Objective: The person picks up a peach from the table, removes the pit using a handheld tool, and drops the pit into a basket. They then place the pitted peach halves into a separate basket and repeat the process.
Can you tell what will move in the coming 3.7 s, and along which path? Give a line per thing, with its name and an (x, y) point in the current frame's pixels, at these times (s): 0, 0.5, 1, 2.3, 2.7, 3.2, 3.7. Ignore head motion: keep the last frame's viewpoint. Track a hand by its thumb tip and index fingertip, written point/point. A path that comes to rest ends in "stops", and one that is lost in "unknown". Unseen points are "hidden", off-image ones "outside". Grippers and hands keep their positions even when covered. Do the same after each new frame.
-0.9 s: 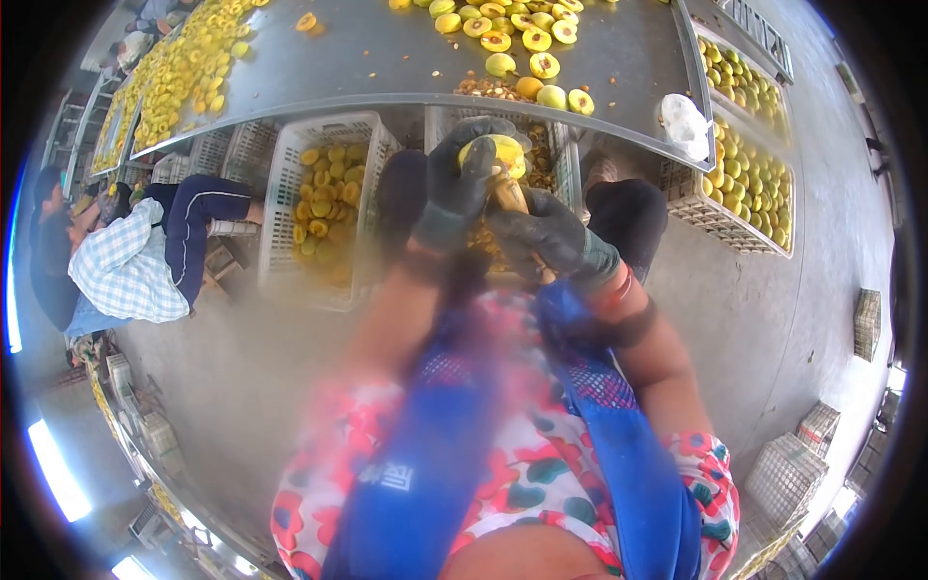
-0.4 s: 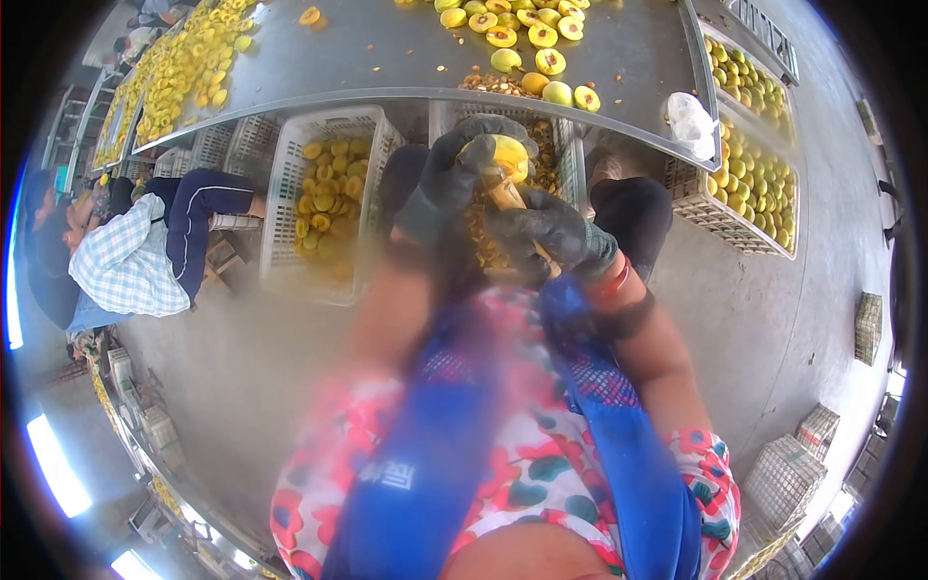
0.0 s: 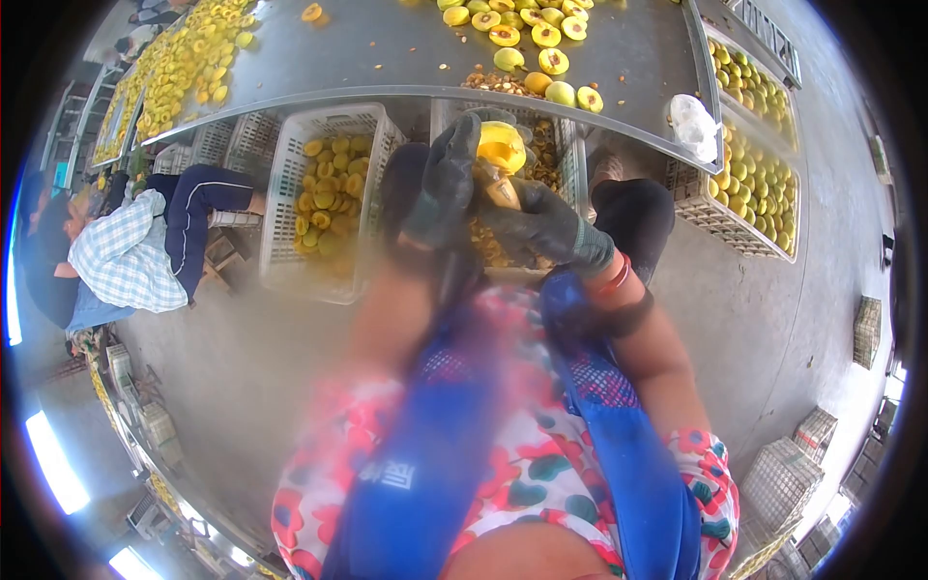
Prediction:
wooden-handled pitting tool: (503, 194) (516, 202) (463, 195) (557, 183) (593, 137) (595, 158) (592, 154)
yellow peach half: (500, 146) (460, 135) (406, 152) hidden hidden hidden hidden
yellow-green peach half: (509, 59) (509, 59) (509, 59) (523, 57) (537, 92) (545, 143) (534, 146)
left hand: (472, 116)/(508, 128) (452, 137)/(448, 119) (433, 163)/(396, 128) (530, 68)/(524, 43) (545, 124)/(538, 57) (540, 171)/(532, 117) (540, 157)/(525, 122)
right hand: (488, 219)/(489, 219) (508, 227)/(503, 228) (459, 211)/(467, 187) (548, 196)/(560, 188) (573, 142)/(562, 132) (562, 161)/(565, 140) (559, 156)/(568, 135)

